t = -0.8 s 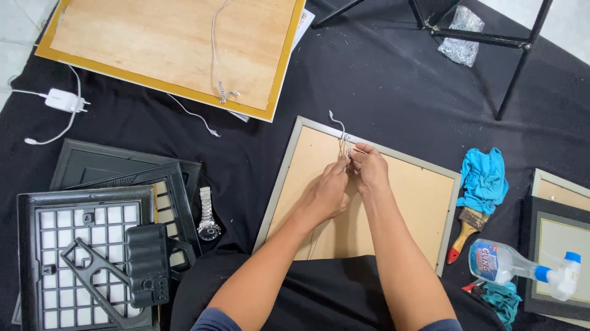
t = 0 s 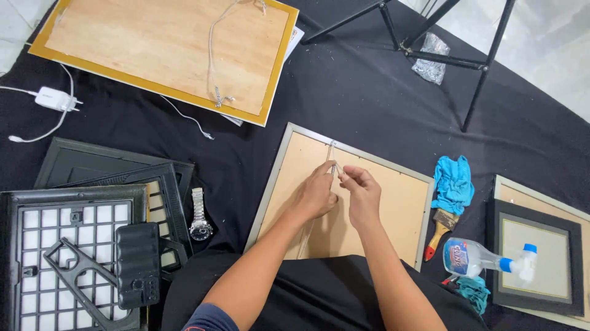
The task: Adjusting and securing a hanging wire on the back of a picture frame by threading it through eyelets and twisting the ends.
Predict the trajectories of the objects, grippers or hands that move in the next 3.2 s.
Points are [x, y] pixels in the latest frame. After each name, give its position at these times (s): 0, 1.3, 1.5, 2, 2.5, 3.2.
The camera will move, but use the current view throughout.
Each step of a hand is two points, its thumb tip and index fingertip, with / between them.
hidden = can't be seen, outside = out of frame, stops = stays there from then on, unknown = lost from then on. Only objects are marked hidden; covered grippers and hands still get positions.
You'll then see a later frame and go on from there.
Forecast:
white hanging wire: [333, 171] [328, 189] [328, 189] [329, 188] [329, 182] [329, 165]
left hand: [329, 197]/[329, 189] [328, 199]/[321, 195] [327, 196]/[321, 195] [327, 198]/[321, 202] [327, 194]/[323, 196] [330, 205]/[324, 212]
right hand: [340, 176]/[344, 168] [333, 190]/[328, 191] [331, 190]/[324, 190] [329, 188]/[327, 193] [326, 177]/[324, 178] [339, 155]/[335, 156]

